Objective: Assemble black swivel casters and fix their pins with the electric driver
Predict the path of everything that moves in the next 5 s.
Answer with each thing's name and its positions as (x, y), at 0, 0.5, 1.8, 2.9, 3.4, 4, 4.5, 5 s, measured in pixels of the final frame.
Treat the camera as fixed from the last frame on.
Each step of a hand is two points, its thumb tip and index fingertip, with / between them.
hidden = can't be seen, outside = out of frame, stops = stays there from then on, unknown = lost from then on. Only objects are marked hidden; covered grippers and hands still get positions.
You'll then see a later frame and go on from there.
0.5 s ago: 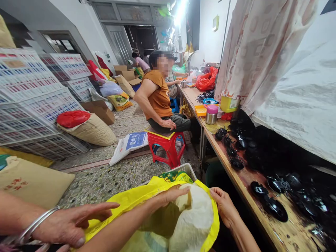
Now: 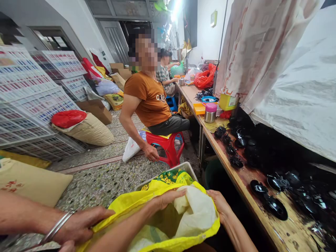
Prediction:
yellow woven sack with pale lining: (158, 217) (153, 218) (151, 218) (153, 219) (158, 211) (151, 206) (150, 205) (155, 202)
right hand: (204, 193)/(206, 198) (206, 194)/(209, 203) (198, 217)/(195, 213) (193, 207)/(192, 197) (206, 217)/(201, 202) (203, 212)/(198, 203) (205, 196)/(204, 195) (212, 186)/(215, 193)

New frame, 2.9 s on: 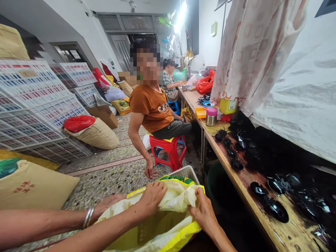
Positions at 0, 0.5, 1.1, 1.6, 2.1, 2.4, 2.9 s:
yellow woven sack with pale lining: (155, 218) (160, 210) (154, 206) (153, 205) (157, 203) (161, 203) (167, 199)
left hand: (160, 208)/(168, 194) (157, 171)/(158, 172) (142, 161)/(143, 160) (179, 214)/(178, 208) (186, 236)/(182, 231) (182, 230)/(187, 231) (187, 232)/(192, 224)
right hand: (194, 208)/(193, 198) (207, 219)/(202, 204) (204, 213)/(199, 205) (206, 198)/(206, 197) (214, 188)/(216, 195) (221, 186)/(223, 192) (196, 223)/(196, 221)

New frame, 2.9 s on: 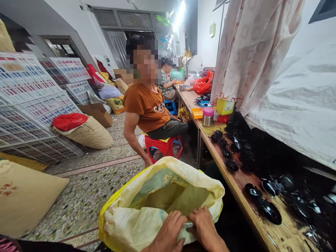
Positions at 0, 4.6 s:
left hand: (180, 238)/(185, 229) (195, 200)/(194, 195)
right hand: (190, 227)/(190, 225) (189, 234)/(186, 231)

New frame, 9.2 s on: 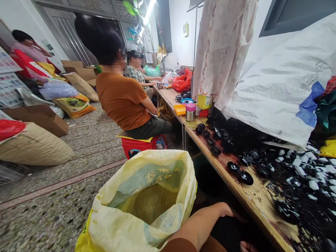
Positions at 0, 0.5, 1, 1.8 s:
left hand: (253, 230)/(250, 216) (255, 221)/(252, 208) (251, 220)/(242, 207) (272, 227)/(274, 225)

